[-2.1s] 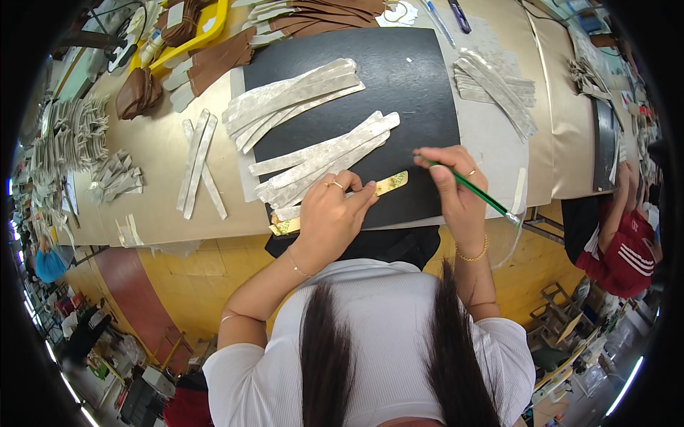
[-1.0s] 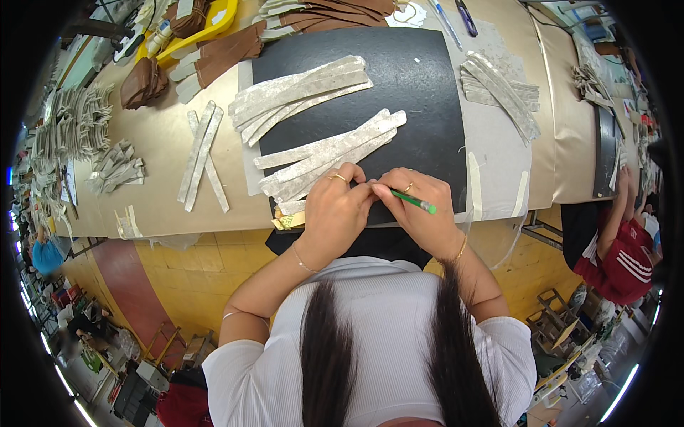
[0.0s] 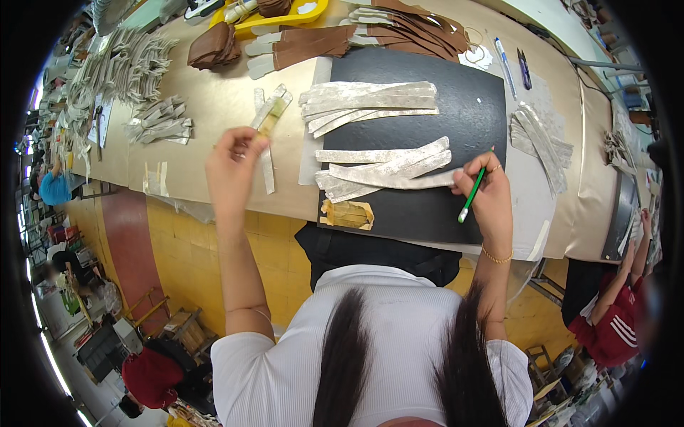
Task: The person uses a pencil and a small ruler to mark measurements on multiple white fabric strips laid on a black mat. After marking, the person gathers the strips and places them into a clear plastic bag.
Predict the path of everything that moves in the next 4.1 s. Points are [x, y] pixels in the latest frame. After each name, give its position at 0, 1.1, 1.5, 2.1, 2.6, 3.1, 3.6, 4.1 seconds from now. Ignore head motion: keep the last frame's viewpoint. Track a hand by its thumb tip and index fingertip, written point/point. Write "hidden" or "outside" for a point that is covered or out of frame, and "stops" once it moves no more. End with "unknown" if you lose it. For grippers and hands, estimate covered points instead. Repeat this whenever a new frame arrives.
green pencil: [476, 187] [476, 211] [477, 210] [461, 228] [455, 222] [478, 212] [453, 173] [477, 211]
small yellow ruler: [266, 126] [414, 207] [415, 206] [417, 205] [411, 206] [411, 206] [385, 214] [261, 110]
white fabric strip: [401, 180] hidden hidden hidden hidden hidden [393, 203] [266, 121]
white fabric strip: hidden hidden hidden [389, 164] [389, 164] [389, 164] [390, 164] [405, 201]
left hand: [263, 138]/[255, 134] [404, 217]/[409, 203] [407, 216]/[411, 203] [409, 215]/[411, 204] [408, 213]/[407, 205] [410, 212]/[405, 203] [382, 219]/[369, 213] [260, 113]/[254, 115]
right hand: [453, 172]/[467, 171] [463, 198]/[469, 194] [463, 196]/[469, 194] [430, 209]/[430, 207] [421, 206]/[427, 208] [446, 186]/[448, 177] [438, 158]/[452, 153] [465, 197]/[467, 191]

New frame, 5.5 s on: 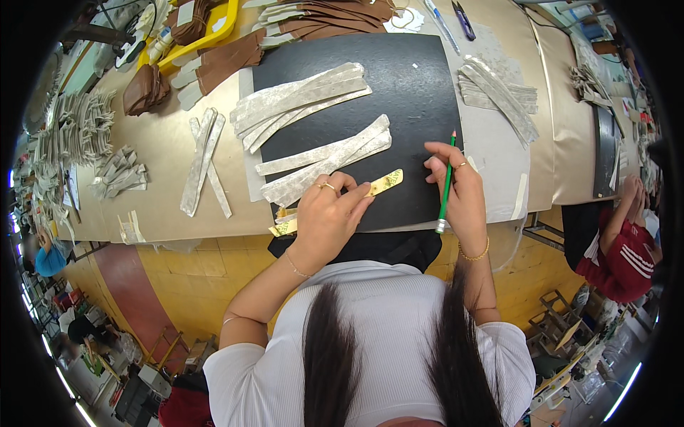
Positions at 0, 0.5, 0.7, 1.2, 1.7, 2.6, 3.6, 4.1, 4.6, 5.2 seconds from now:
green pencil: [447, 183] [428, 192] [420, 191] [407, 195] [394, 134] [424, 189] [446, 194] [443, 191] [462, 197] [417, 192]
small yellow ruler: [375, 188] [373, 188] [369, 190] [295, 224] [376, 195] [229, 134] [382, 188] [384, 183] [385, 183] [301, 215]
white fabric strip: hidden hidden hidden hidden [376, 191] [204, 145] hidden hidden hidden hidden
white fabric strip: [335, 158] [335, 158] [335, 158] [335, 158] [332, 162] [346, 197] hidden hidden hidden hidden
left hand: [368, 201]/[366, 187] [370, 198]/[367, 187] [367, 197]/[360, 191] [367, 197]/[361, 192] [371, 202]/[362, 199] [225, 148]/[223, 147] [376, 201]/[375, 187] [377, 195]/[378, 182] [379, 194]/[377, 183] [376, 191]/[370, 186]
right hand: [427, 159]/[426, 146] [382, 185]/[386, 185] [376, 184]/[384, 185] [370, 187]/[379, 184] [377, 122]/[385, 112] [403, 177]/[411, 172] [427, 173]/[429, 169] [425, 170]/[425, 165] [427, 171]/[419, 155] [379, 183]/[385, 182]

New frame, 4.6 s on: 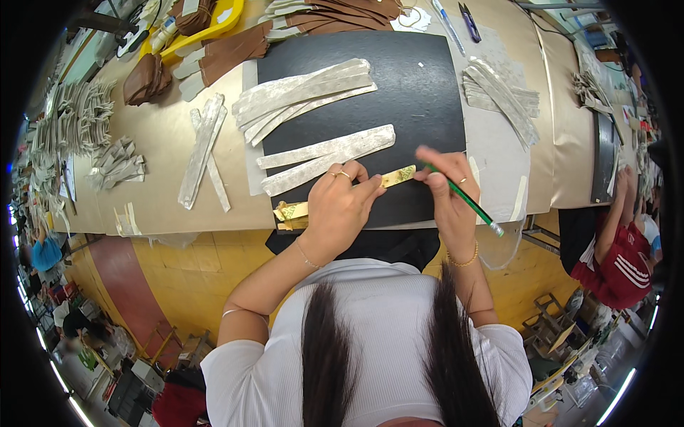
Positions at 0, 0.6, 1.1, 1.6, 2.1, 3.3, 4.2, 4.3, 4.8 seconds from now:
green pencil: [464, 196] [419, 190] [436, 171] [410, 156] [446, 186] [448, 182] [457, 202] [451, 199] [432, 187]
small yellow ruler: [386, 180] [301, 211] [383, 180] [348, 197] [210, 122] [383, 184] [383, 183] [384, 183] [376, 186]
white fabric strip: hidden hidden hidden [357, 186] [219, 128] hidden hidden hidden hidden
white fabric strip: [329, 161] [329, 161] [329, 161] [327, 159] [360, 192] hidden hidden hidden hidden
left hand: [380, 191]/[379, 180] [377, 189]/[371, 183] [380, 189]/[373, 177] [346, 204]/[336, 200] [208, 129]/[202, 132] [374, 198]/[373, 183] [377, 195]/[374, 182] [378, 194]/[375, 183] [373, 196]/[368, 185]
right hand: [430, 169]/[421, 154] [381, 180]/[387, 180] [413, 140]/[410, 132] [394, 147]/[394, 135] [424, 173]/[428, 167] [428, 167]/[434, 149] [425, 168]/[420, 148] [411, 177]/[404, 163] [392, 179]/[388, 178]

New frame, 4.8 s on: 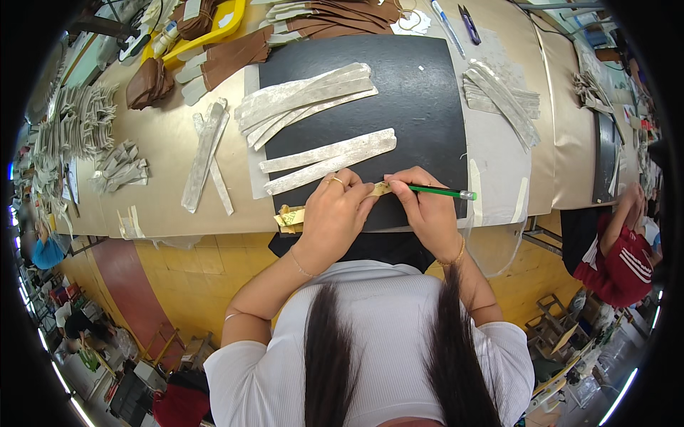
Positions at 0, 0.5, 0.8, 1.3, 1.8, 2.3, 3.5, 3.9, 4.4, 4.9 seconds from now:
green pencil: [433, 190] [410, 195] [431, 178] [415, 169] [436, 187] [446, 174] [409, 185] [399, 190] [397, 145] [398, 143]
small yellow ruler: [378, 189] [299, 217] [380, 187] [314, 187] [208, 127] [347, 192] [280, 204] [280, 204] [368, 187] [213, 140]
white fabric strip: [331, 165] [331, 165] [331, 165] [339, 165] [350, 185] hidden hidden hidden hidden [221, 130]
left hand: [375, 199]/[370, 188] [374, 197]/[370, 192] [375, 193]/[371, 184] [307, 197]/[298, 191] [199, 136]/[193, 138] [347, 203]/[342, 187] [358, 193]/[356, 184] [361, 192]/[355, 187] [360, 192]/[357, 187] [210, 153]/[203, 154]
right hand: [393, 182]/[390, 181] [376, 189]/[385, 188] [401, 158]/[401, 145] [393, 156]/[399, 150] [412, 174]/[416, 170] [424, 160]/[429, 147] [369, 185]/[373, 182] [361, 186]/[370, 186] [392, 142]/[393, 127] [392, 139]/[395, 132]

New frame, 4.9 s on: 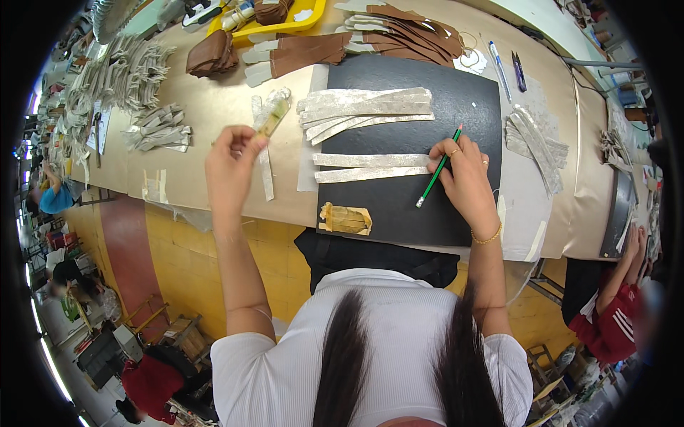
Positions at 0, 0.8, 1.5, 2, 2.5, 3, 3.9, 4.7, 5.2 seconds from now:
green pencil: [439, 168] [447, 212] [475, 210] [474, 211] [479, 222] [459, 222] [505, 204] [453, 206] [446, 213]
small yellow ruler: [268, 126] [336, 169] [416, 200] [418, 200] [420, 200] [412, 201] [415, 201] [412, 201] [336, 210]
white fabric strip: [373, 174] [381, 204] [353, 203] [333, 202] [335, 203] [330, 203] [330, 203] hidden hidden
left hand: [263, 137]/[254, 137] [334, 174]/[327, 159] [407, 204]/[410, 196] [409, 203]/[410, 197] [412, 202]/[411, 197] [405, 211]/[407, 197] stops
right hand: [434, 163]/[438, 158] [439, 203]/[438, 199] [464, 199]/[467, 187] [463, 193]/[460, 187] [464, 192]/[462, 173] [440, 198]/[440, 174] [483, 186]/[472, 183] [421, 198]/[427, 198] [416, 204]/[424, 199]

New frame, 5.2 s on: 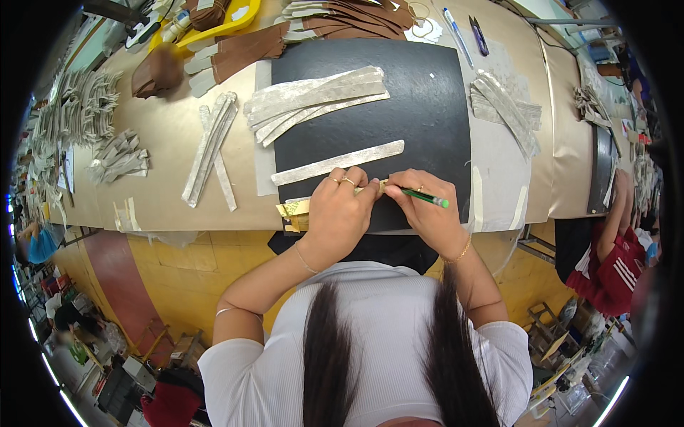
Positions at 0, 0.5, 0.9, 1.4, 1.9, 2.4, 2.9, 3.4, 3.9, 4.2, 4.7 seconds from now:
green pencil: [417, 194] [405, 155] [424, 166] [410, 171] [444, 164] [442, 169] [440, 179] [416, 173] [399, 179] [471, 155] [464, 156]
small yellow ruler: [301, 207] [384, 196] [217, 126] [214, 122] [364, 175] [369, 174] [371, 173] [369, 174] [289, 204] [371, 173] [270, 142]
white fabric strip: hidden [305, 196] [225, 126] hidden hidden hidden hidden hidden hidden hidden hidden
white fabric strip: [338, 162] [338, 162] [343, 161] [336, 185] [374, 175] hidden hidden hidden hidden hidden hidden
left hand: [375, 194]/[377, 185] [371, 205]/[368, 196] [211, 137]/[210, 138] [208, 135]/[209, 133] [359, 188]/[357, 172] [364, 187]/[364, 173] [364, 183]/[365, 170] [365, 182]/[365, 171] [362, 180]/[361, 176] [367, 180]/[363, 172] [274, 147]/[261, 140]
right hand: [383, 190]/[392, 183] [396, 153]/[401, 140] [404, 158]/[408, 157] [393, 166]/[394, 159] [423, 155]/[428, 142] [422, 159]/[425, 146] [415, 157]/[415, 133] [376, 170]/[380, 171] [364, 177]/[371, 173] [440, 139]/[426, 133] [438, 138]/[426, 130]

